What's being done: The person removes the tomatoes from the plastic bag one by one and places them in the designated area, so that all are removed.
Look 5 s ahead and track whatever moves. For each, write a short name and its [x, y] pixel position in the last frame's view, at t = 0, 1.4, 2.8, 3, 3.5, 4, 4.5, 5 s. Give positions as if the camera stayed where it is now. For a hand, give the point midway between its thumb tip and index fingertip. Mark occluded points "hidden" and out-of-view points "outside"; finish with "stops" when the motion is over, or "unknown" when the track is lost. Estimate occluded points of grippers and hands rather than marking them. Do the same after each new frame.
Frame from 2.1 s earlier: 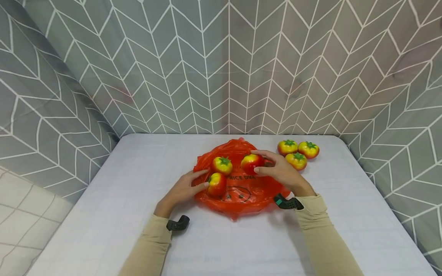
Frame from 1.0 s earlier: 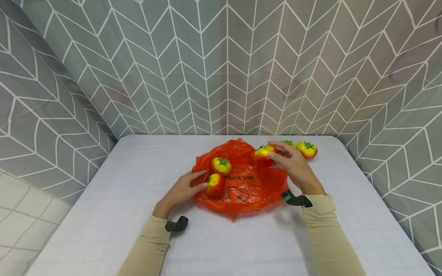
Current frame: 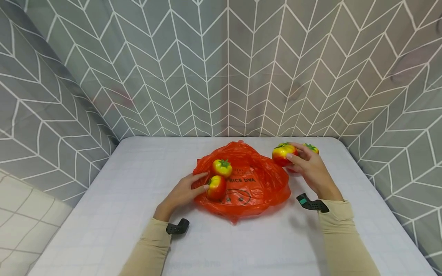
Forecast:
red and yellow tomato: [283, 154] [301, 157] [318, 156] [321, 157] [322, 158] [323, 159] stops
right hand: [288, 149] [304, 153] [325, 149] [327, 150] [329, 151] [329, 153] [328, 156] [328, 158]

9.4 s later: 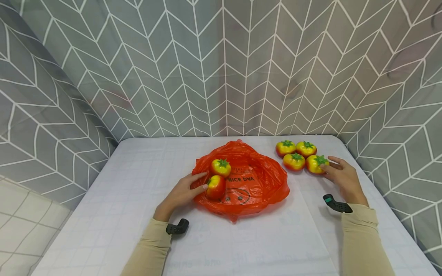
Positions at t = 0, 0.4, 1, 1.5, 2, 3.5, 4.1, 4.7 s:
right hand: [326, 160] [333, 159] [335, 154] [326, 153] [313, 149] [244, 152] [229, 159] [224, 163]

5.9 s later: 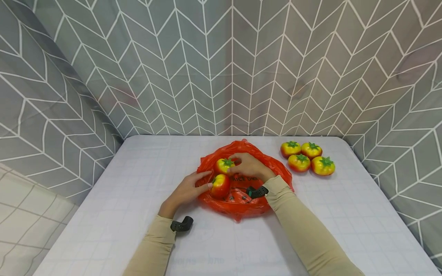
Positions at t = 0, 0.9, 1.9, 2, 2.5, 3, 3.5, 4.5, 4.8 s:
red and yellow tomato: [224, 166] [235, 161] [249, 156] [250, 156] [255, 159] [265, 158] [270, 157] [277, 159] [280, 160]
right hand: [226, 166] [235, 160] [250, 154] [251, 154] [256, 157] [267, 156] [272, 155] [282, 152] [286, 153]

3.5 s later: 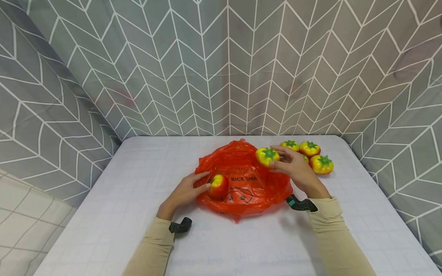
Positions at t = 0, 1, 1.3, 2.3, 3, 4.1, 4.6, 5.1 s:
red and yellow tomato: [267, 157] [274, 159] [278, 159] [295, 160] [297, 161] [301, 172] [303, 177] [303, 180]
right hand: [270, 155] [280, 152] [284, 152] [303, 152] [304, 154] [308, 165] [307, 170] [307, 174]

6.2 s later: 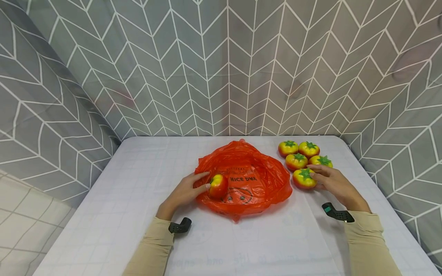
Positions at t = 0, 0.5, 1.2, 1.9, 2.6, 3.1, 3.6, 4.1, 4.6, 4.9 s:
right hand: [309, 171] [312, 172] [318, 169] [326, 163] [314, 160] [291, 160] [276, 157] [254, 162] [236, 171] [228, 175]

